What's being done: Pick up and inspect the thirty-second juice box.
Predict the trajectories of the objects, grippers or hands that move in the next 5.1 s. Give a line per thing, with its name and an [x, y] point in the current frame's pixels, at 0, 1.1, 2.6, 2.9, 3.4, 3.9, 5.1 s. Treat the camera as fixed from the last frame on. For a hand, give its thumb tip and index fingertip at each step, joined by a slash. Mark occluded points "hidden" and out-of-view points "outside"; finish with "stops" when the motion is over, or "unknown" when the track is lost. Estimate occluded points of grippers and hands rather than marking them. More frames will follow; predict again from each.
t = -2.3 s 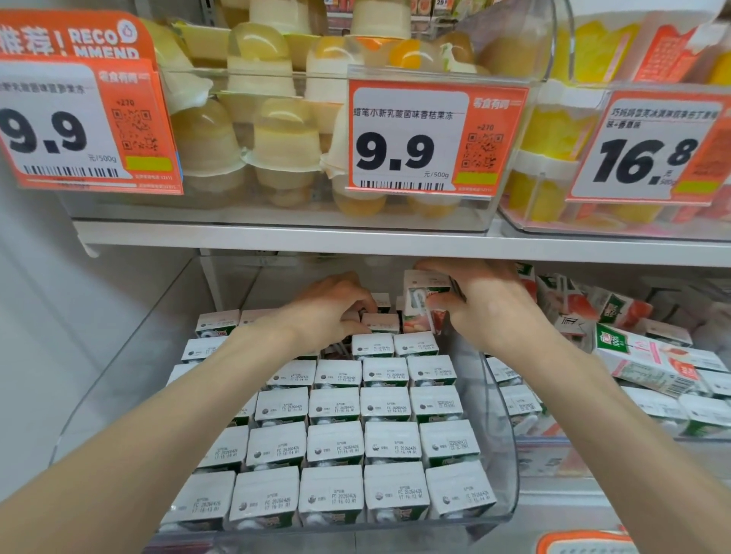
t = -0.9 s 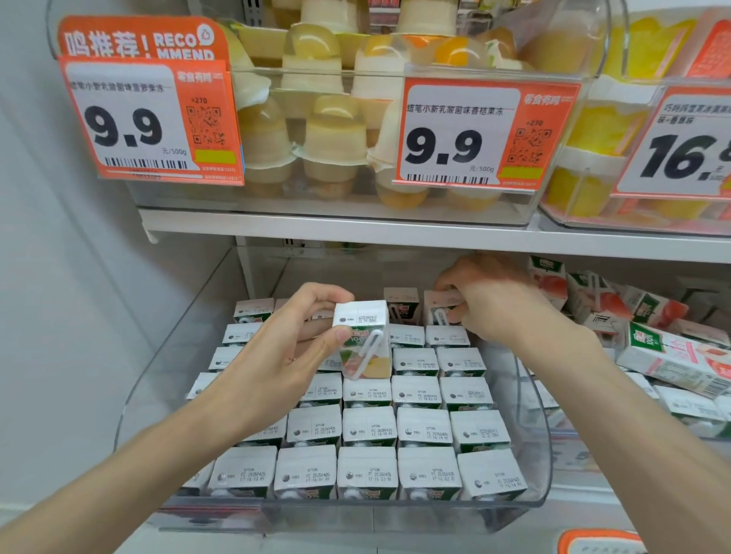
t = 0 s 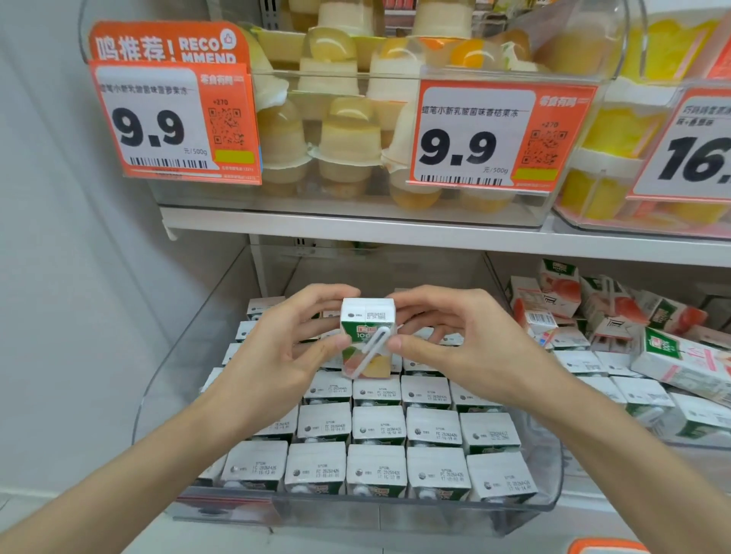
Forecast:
juice box with orange-yellow fruit picture: [368, 337] [337, 337] [330, 333] [331, 334] [343, 320] [336, 321] [343, 330]
left hand: [339, 336]/[356, 293] [319, 332]/[322, 338] [324, 331]/[338, 316] [329, 334]/[345, 316] [330, 345]/[333, 288] [333, 339]/[328, 294] [326, 323]/[340, 311]
right hand: [389, 342]/[379, 305] [328, 365]/[339, 305] [347, 354]/[359, 331] [337, 366]/[362, 333] [358, 343]/[348, 324] [325, 371]/[327, 329] [347, 356]/[353, 324]

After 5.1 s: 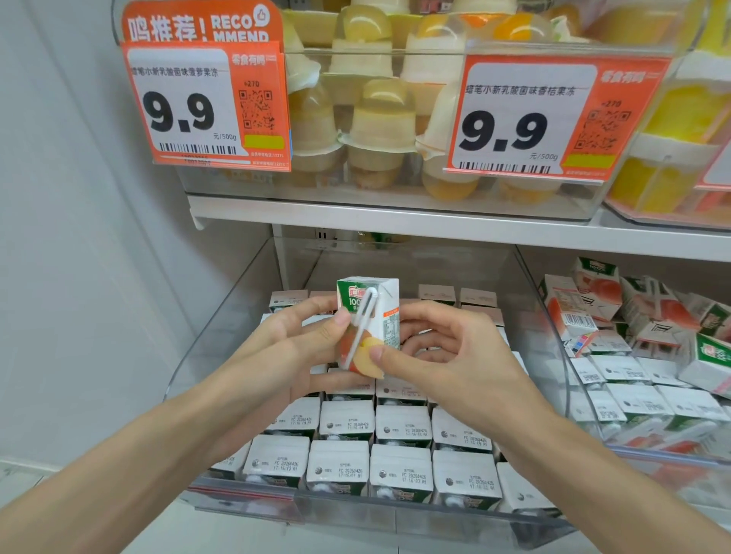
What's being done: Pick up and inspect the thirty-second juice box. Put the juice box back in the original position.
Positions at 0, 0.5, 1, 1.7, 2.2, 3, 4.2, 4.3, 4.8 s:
juice box with orange-yellow fruit picture: [368, 326] [372, 330] [385, 332] [384, 331] [373, 335] [384, 319] [429, 284] [438, 281] [454, 284]
left hand: [351, 318]/[365, 305] [367, 348]/[360, 325] [378, 379]/[363, 325] [357, 323]/[371, 266] [383, 376]/[387, 304] [385, 360]/[358, 283] [428, 282]/[424, 248] [437, 275]/[433, 246] [444, 275]/[452, 250]
right hand: [373, 352]/[378, 319] [372, 372]/[361, 309] [370, 373]/[369, 305] [393, 306]/[391, 278] [400, 305]/[388, 313] [416, 309]/[394, 306] [476, 321]/[465, 294] [494, 320]/[478, 316] [480, 338]/[463, 338]

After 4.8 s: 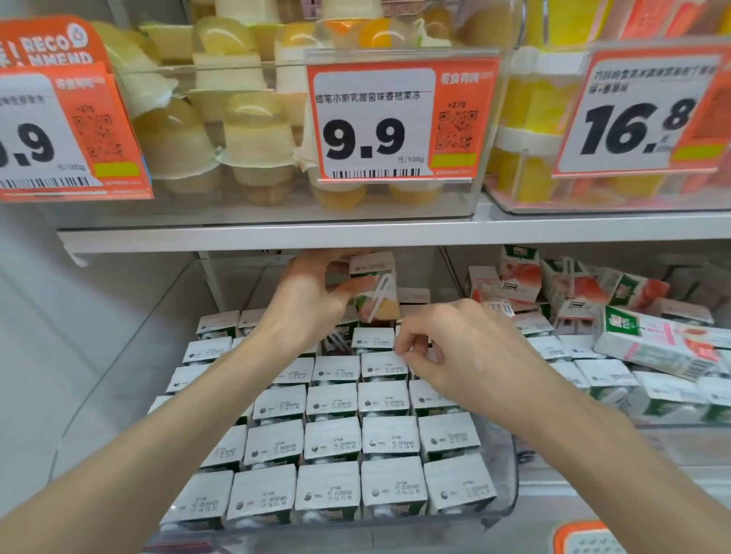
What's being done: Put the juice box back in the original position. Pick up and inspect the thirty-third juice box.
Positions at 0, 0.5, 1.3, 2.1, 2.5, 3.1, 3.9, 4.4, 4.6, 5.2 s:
juice box with orange-yellow fruit picture: [375, 288] [372, 290] [376, 291] [378, 305] [375, 316] stops
juice box with red apple picture: [338, 337] [338, 337] [338, 337] [338, 337] [338, 337] [330, 300] [281, 357] [289, 342] [294, 338] [280, 341]
left hand: [369, 279]/[371, 254] [360, 279]/[367, 253] [374, 280]/[374, 259] [380, 306]/[380, 282] [358, 315]/[369, 286] [332, 305]/[335, 271] [276, 378]/[284, 327] [262, 335]/[300, 314] [275, 339]/[302, 305] [271, 347]/[307, 325]
right hand: [404, 340]/[390, 342] [397, 343]/[390, 349] [393, 340]/[383, 345] [392, 339]/[385, 344] [397, 340]/[388, 347] [390, 340]/[380, 331] [305, 346]/[308, 337] [314, 330]/[321, 327] [323, 325]/[324, 329] [338, 365]/[292, 330]

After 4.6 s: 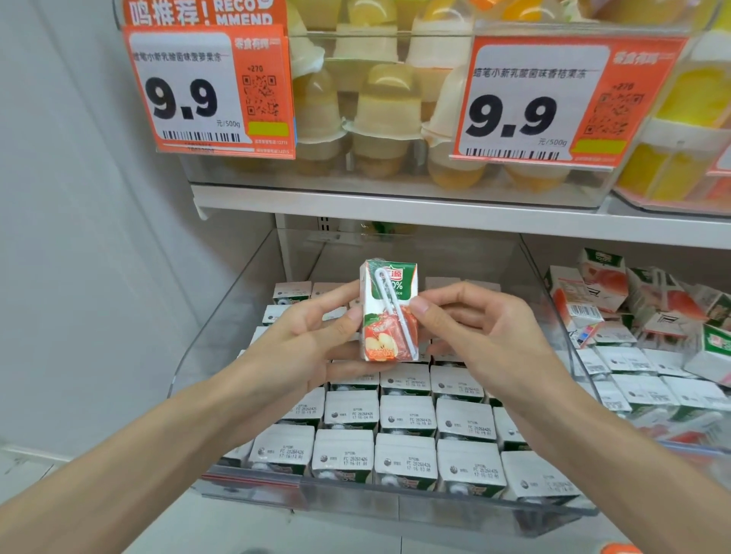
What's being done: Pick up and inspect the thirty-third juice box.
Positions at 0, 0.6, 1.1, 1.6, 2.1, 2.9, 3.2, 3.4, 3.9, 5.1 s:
juice box with red apple picture: [389, 311] [375, 312] [374, 308] [372, 305] [385, 309] [384, 304] [375, 308] [373, 310] [383, 310] [380, 314]
left hand: [366, 309]/[390, 282] [361, 317]/[392, 301] [364, 311]/[396, 309] [355, 308]/[386, 308] [369, 308]/[396, 305] [361, 307]/[372, 290] [363, 310]/[381, 292] [370, 315]/[388, 299] [373, 319]/[380, 292] [359, 311]/[382, 299]
right hand: [416, 302]/[412, 307] [424, 343]/[386, 303] [408, 327]/[403, 312] [435, 322]/[399, 311] [402, 320]/[408, 313] [402, 332]/[405, 312] [396, 334]/[392, 320] [373, 354]/[378, 322] [398, 343]/[399, 319] [391, 340]/[401, 318]

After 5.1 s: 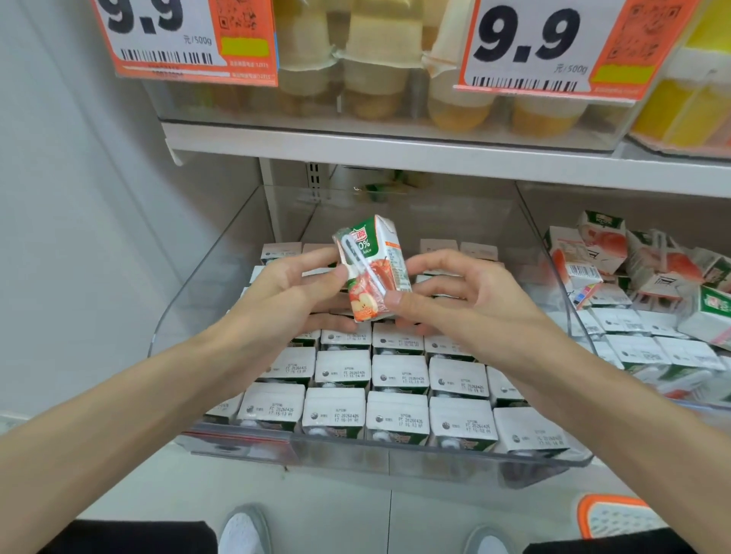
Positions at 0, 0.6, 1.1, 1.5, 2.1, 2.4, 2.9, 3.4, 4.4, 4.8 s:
juice box with red apple picture: [372, 268] [374, 268] [366, 292] [369, 290] [386, 262] [396, 280] [371, 272] [377, 269] [377, 284] [391, 279]
left hand: [351, 269]/[375, 257] [355, 258]/[378, 258] [361, 237]/[393, 255] [373, 244]/[379, 250] [352, 258]/[381, 277] [362, 261]/[395, 264] [349, 288]/[358, 234] [361, 286]/[375, 231] [360, 247]/[371, 240] [368, 251]/[376, 246]
right hand: [384, 297]/[394, 276] [401, 278]/[384, 278] [387, 260]/[374, 269] [376, 266]/[372, 266] [413, 241]/[378, 276] [406, 248]/[388, 271] [374, 313]/[378, 237] [379, 323]/[375, 243] [382, 256]/[359, 277] [402, 267]/[361, 288]

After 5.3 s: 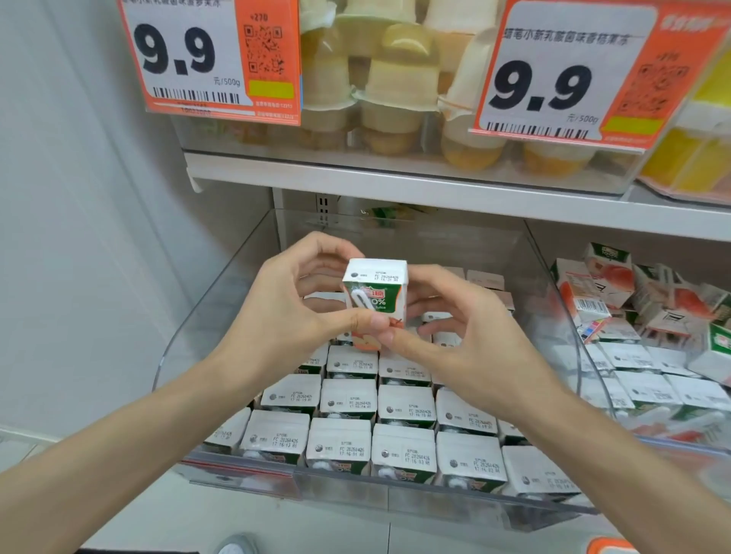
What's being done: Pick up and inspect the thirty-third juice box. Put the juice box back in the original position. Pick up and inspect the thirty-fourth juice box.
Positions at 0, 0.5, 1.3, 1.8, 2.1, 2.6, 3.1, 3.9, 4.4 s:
juice box with red apple picture: [375, 299] [427, 277] [409, 291] [408, 298] [404, 308] hidden hidden hidden hidden
juice box with red apple picture: hidden [368, 285] [368, 286] [371, 275] [370, 257] [367, 300] [372, 298] [367, 300] [362, 296]
left hand: [385, 331]/[362, 270] [366, 287]/[370, 243] [366, 287]/[374, 267] [352, 269]/[369, 236] [348, 243]/[361, 205] [356, 310]/[355, 250] [357, 315]/[371, 269] [346, 279]/[382, 305] [345, 281]/[384, 294]
right hand: [375, 334]/[379, 274] [416, 293]/[433, 255] [424, 291]/[418, 263] [408, 299]/[411, 278] [372, 268]/[378, 241] [380, 305]/[370, 270] [384, 319]/[399, 285] [394, 280]/[376, 302] [399, 280]/[394, 277]

